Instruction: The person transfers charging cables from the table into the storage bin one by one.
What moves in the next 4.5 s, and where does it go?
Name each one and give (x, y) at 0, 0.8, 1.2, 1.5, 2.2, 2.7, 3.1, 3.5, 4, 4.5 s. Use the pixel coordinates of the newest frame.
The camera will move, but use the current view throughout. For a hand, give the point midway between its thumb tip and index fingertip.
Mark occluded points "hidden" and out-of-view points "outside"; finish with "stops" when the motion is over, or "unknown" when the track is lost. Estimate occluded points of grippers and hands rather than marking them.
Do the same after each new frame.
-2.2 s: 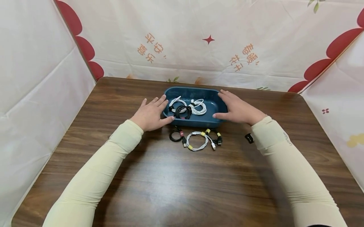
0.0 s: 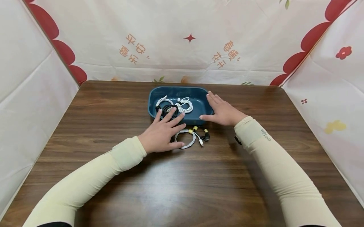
white coiled cable with yellow ties: (186, 139) (185, 140) (184, 142) (185, 143) (185, 142) (186, 130) (186, 114) (184, 107) (185, 110) (187, 113)
left hand: (191, 135) (190, 141) (188, 143) (187, 145) (189, 142) (189, 129) (189, 115) (186, 107) (188, 111) (189, 111)

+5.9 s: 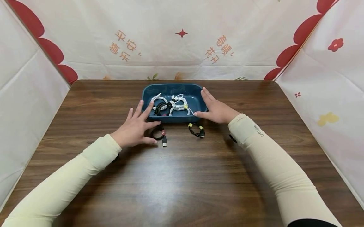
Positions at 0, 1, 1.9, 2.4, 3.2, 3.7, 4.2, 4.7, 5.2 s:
black coiled cable with red tie: (158, 134) (157, 135) (168, 131) (175, 113) (188, 95) (193, 91) (192, 92) (191, 98) (189, 101)
left hand: (165, 133) (164, 137) (174, 131) (181, 114) (193, 96) (200, 91) (199, 92) (198, 98) (198, 96)

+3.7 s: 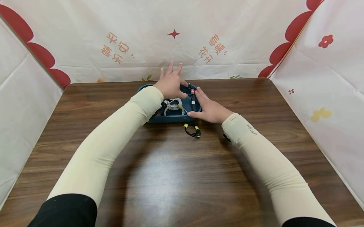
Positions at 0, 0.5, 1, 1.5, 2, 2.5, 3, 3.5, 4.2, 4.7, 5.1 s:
black coiled cable with red tie: (187, 91) (186, 92) (186, 98) (184, 101) stops
black coiled cable with yellow ties: (192, 131) (192, 131) (192, 131) (192, 131) (192, 131) (192, 131) (192, 131) (192, 131) (187, 133) (185, 137) (184, 138)
left hand: (194, 91) (193, 92) (193, 98) (193, 96) (187, 104) (190, 99) (191, 115) (194, 130) (191, 137) stops

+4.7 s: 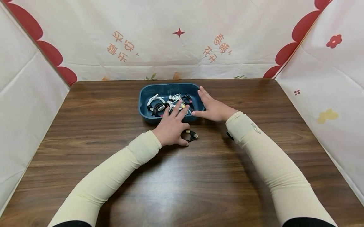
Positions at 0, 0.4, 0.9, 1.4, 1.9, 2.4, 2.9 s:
black coiled cable with yellow ties: (188, 136) (187, 137) (184, 135) (178, 132) (178, 116) (184, 100) (192, 104)
left hand: (194, 137) (193, 138) (191, 137) (185, 135) (185, 120) (190, 103) (197, 106)

